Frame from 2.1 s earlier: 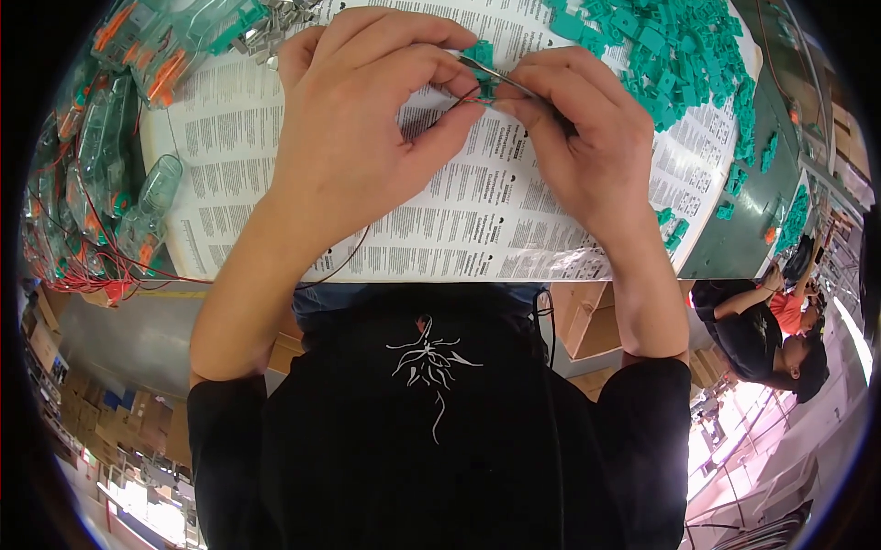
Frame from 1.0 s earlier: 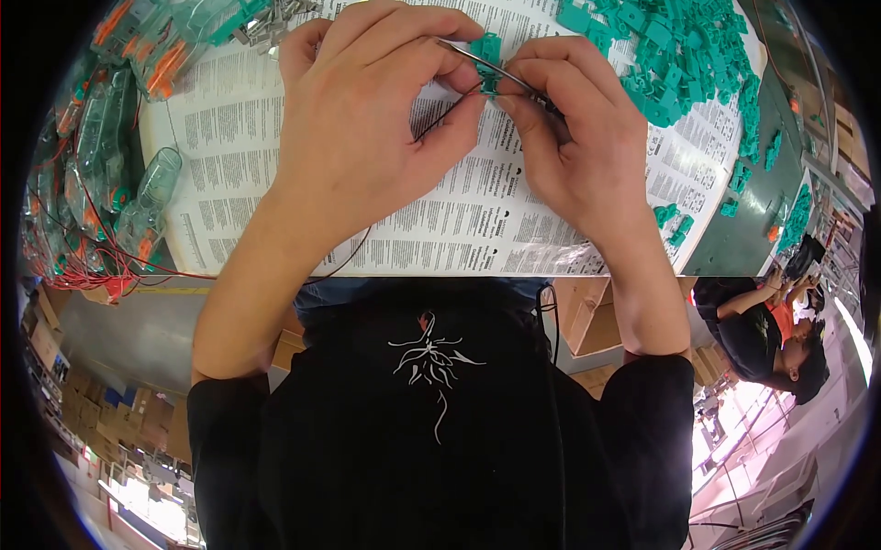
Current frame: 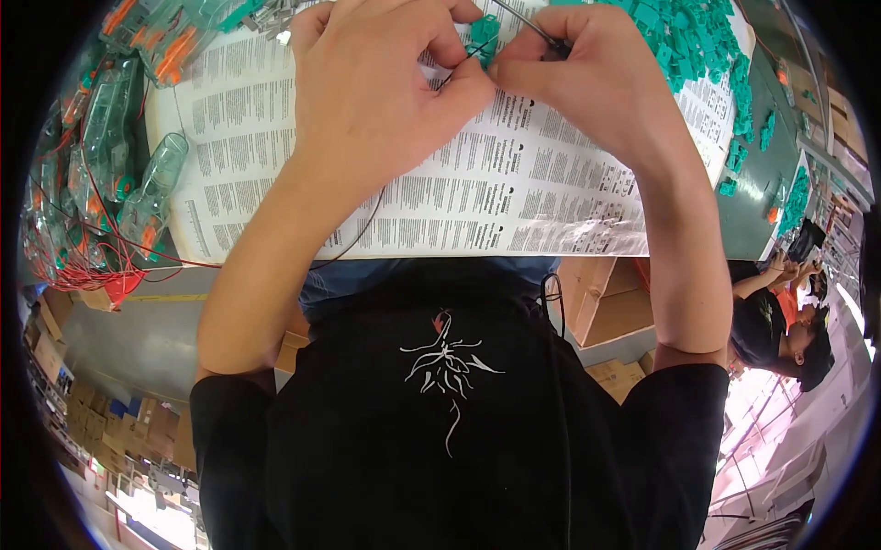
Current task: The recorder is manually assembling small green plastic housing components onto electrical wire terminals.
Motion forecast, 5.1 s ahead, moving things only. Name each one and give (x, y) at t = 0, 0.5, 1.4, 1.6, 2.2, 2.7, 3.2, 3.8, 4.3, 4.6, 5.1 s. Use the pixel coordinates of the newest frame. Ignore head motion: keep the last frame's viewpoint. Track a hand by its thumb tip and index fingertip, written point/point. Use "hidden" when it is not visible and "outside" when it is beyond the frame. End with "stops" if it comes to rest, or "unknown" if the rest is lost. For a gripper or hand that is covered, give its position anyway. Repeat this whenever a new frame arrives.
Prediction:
small black-handled screwdriver: (531, 26) (534, 29) (528, 98) (525, 98) (508, 98) (503, 91) (520, 95) (537, 99) (505, 104) (525, 87) (499, 1)
green plastic hinged housing: (485, 41) (478, 46) (466, 58) (467, 60) (472, 61) (473, 62) (471, 87) (478, 62) (477, 68) (476, 59) (467, 83)
red and black wire lead: (368, 225) (366, 234) (329, 231) (329, 232) (201, 261) (201, 259) (329, 235) (338, 224) (337, 230) (334, 225) (195, 275)
left hand: (458, 69)/(444, 64) (473, 84)/(442, 88) (440, 91)/(438, 79) (433, 88)/(438, 77) (436, 86)/(450, 75) (469, 79)/(476, 68) (430, 101)/(430, 82) (450, 92)/(443, 76) (445, 100)/(442, 85) (448, 90)/(442, 75) (438, 109)/(437, 101)
right hand: (506, 81)/(519, 80) (503, 79)/(517, 75) (565, 121)/(541, 96) (562, 120)/(534, 94) (556, 116)/(528, 95) (549, 97)/(520, 82) (628, 89)/(623, 83) (557, 105)/(540, 90) (537, 109)/(517, 97) (577, 62)/(577, 62) (487, 11)/outside

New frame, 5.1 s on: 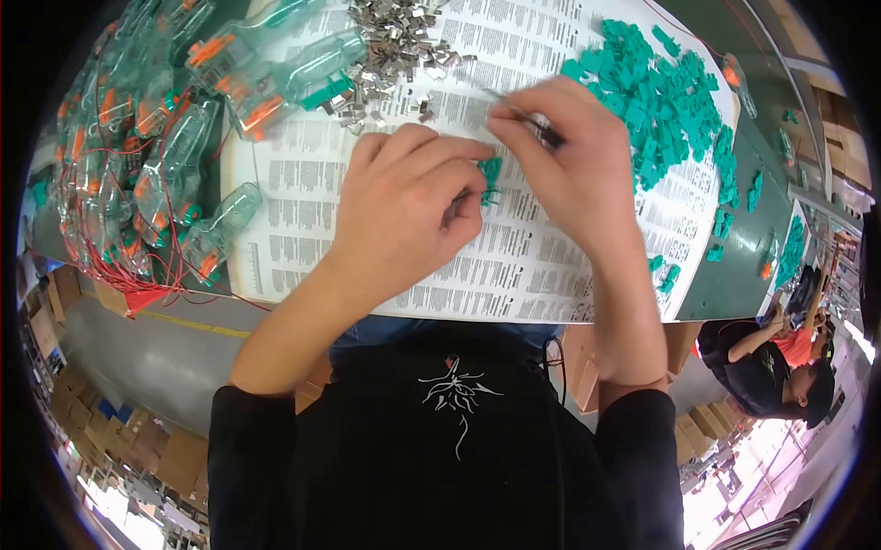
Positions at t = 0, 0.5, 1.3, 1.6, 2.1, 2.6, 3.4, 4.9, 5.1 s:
small black-handled screwdriver: (518, 113) (491, 97) (552, 140) (555, 173) (544, 163) (536, 181) (518, 200) (532, 193) (528, 194)
green plastic hinged housing: (490, 179) (490, 180) (488, 175) (495, 185) (489, 176) (492, 179) (490, 178) (486, 173) (474, 162)
small metal terminal clip: hidden hidden (515, 165) (515, 180) (508, 170) (503, 178) (499, 182) stops
left hand: (466, 198)/(467, 194) (468, 199)/(468, 195) (468, 194)/(468, 188) (477, 201)/(473, 198) (468, 190)/(467, 182) (471, 192)/(466, 188) (470, 193)/(468, 185) (475, 196)/(478, 178) (467, 188)/(471, 174)
right hand: (508, 120)/(512, 111) (494, 111)/(498, 100) (523, 162)/(525, 152) (521, 181)/(522, 165) (515, 184)/(523, 175) (509, 189)/(528, 188) (504, 198)/(518, 190) (504, 195)/(538, 176) (506, 194)/(527, 172)

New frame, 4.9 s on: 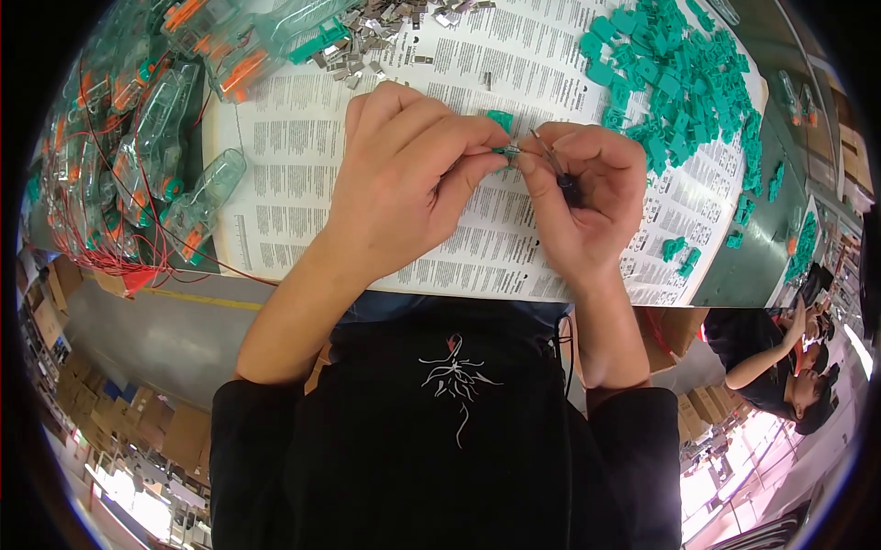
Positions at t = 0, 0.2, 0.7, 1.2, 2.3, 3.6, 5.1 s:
small black-handled screwdriver: (555, 162) (550, 163) (536, 142) (532, 130) (533, 152) (514, 137) (519, 102)
green plastic hinged housing: (502, 137) (490, 124) (487, 135) (490, 145) (488, 143) (482, 142) (481, 137)
small metal terminal clip: (512, 150) (510, 151) (500, 153) (501, 160) (501, 163) hidden hidden
left hand: (490, 163)/(493, 143) (480, 153)/(486, 137) (473, 160)/(478, 147) (469, 165)/(476, 150) (470, 168)/(473, 153) (467, 165)/(471, 141) (469, 163)/(468, 140)
right hand: (522, 163)/(563, 144) (524, 162)/(551, 138) (514, 155)/(523, 137) (514, 160)/(516, 148) (512, 161)/(518, 148) (506, 147)/(512, 136) (511, 138)/(518, 126)

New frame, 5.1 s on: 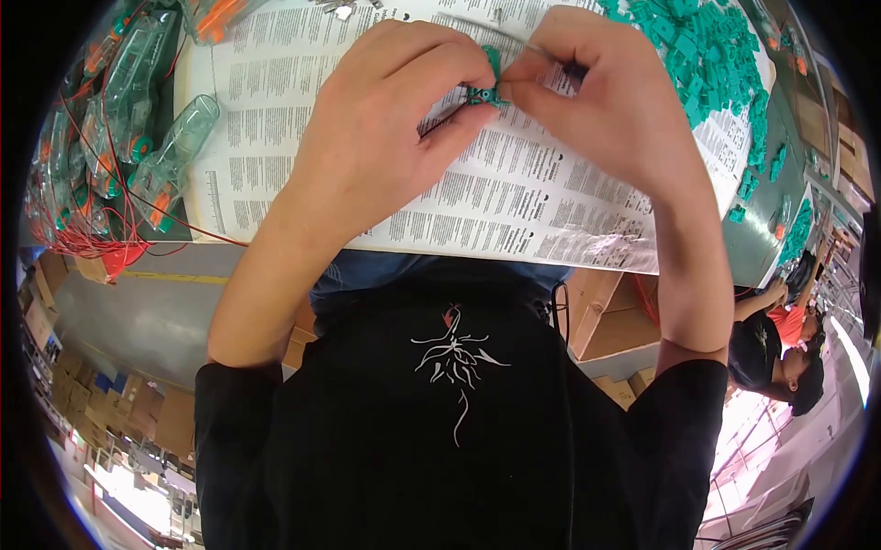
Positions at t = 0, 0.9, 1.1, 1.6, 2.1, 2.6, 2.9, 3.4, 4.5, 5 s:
small black-handled screwdriver: (530, 47) (563, 57) (564, 105) (557, 107) (556, 97) (558, 98) (551, 97) (522, 94) (554, 89) (523, 78)
red and black wire lead: (223, 238) (261, 247) (262, 241) (261, 233) (262, 220) (262, 205) (265, 202) (266, 197) (265, 190) (261, 182)
left hand: (472, 109)/(474, 82) (463, 102)/(461, 101) (464, 102)/(462, 101) (462, 101)/(460, 100) (480, 82)/(462, 90) (493, 104)/(468, 117) (464, 102)/(465, 97) (467, 92)/(467, 84) (461, 97)/(454, 100) (463, 83)/(456, 86)
right hand: (519, 84)/(528, 71) (567, 76)/(555, 53) (591, 116)/(566, 92) (568, 116)/(548, 95) (560, 102)/(541, 91) (563, 100)/(540, 87) (554, 102)/(538, 91) (592, 119)/(549, 94) (564, 91)/(564, 89) (601, 49)/(591, 29)

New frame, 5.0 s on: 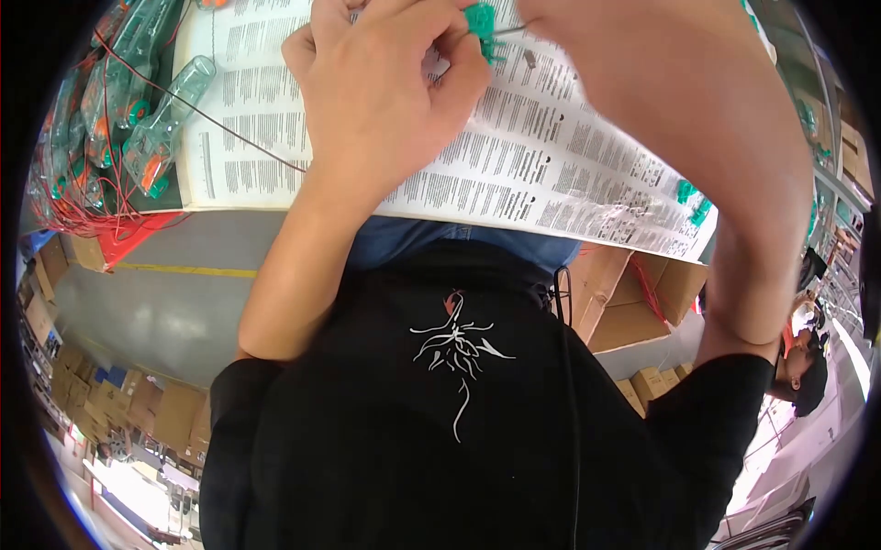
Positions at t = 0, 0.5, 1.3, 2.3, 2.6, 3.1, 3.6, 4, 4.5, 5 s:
small black-handled screwdriver: (520, 29) (520, 27) (501, 70) (510, 110) (512, 83) (537, 76) (573, 67) hidden hidden outside
green plastic hinged housing: (482, 30) (486, 49) (479, 54) (482, 51) (478, 59) (466, 68) (505, 23) hidden hidden hidden
red and black wire lead: (253, 144) (235, 150) (219, 128) (210, 81) (224, 84) (230, 69) (215, 74) hidden hidden hidden
left hand: (462, 48)/(454, 50) (452, 65)/(447, 60) (440, 68)/(434, 51) (479, 47)/(454, 35) (470, 68)/(437, 55) (444, 86)/(466, 51) (484, 41)/(473, 5) unknown
right hand: outside (500, 80)/(499, 10) (489, 89)/(488, 66) (514, 92)/(492, 74) (517, 81)/(510, 34) (507, 92)/(485, 71) (529, 45)/(507, 0) unknown

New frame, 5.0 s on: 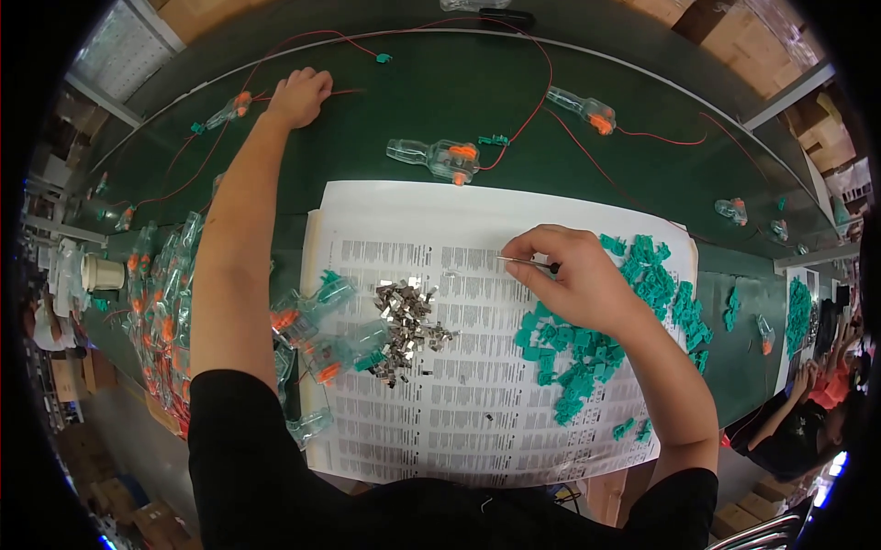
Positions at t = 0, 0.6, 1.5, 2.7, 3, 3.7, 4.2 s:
small black-handled screwdriver: (531, 263) hidden hidden (607, 160) (563, 159) hidden hidden
clear and orange plastic device with red wire: (124, 217) (103, 253) (196, 155) hidden hidden hidden hidden
long red wire: (578, 144) (578, 144) (578, 144) (576, 182) (662, 208) (704, 169) (389, 114)
left hand: (327, 89)/(327, 82) (576, 271)/(578, 241) (133, 113)/(154, 115) (151, 388)/(144, 348) (170, 350)/(165, 310) (460, 117)/(466, 101) (132, 225)/(137, 235)
right hand: (513, 268)/(510, 250) (638, 249)/(614, 241) (800, 366)/(794, 364) (599, 181)/(606, 181) (567, 178)/(571, 171) (533, 163)/(531, 156) (801, 206)/(792, 170)

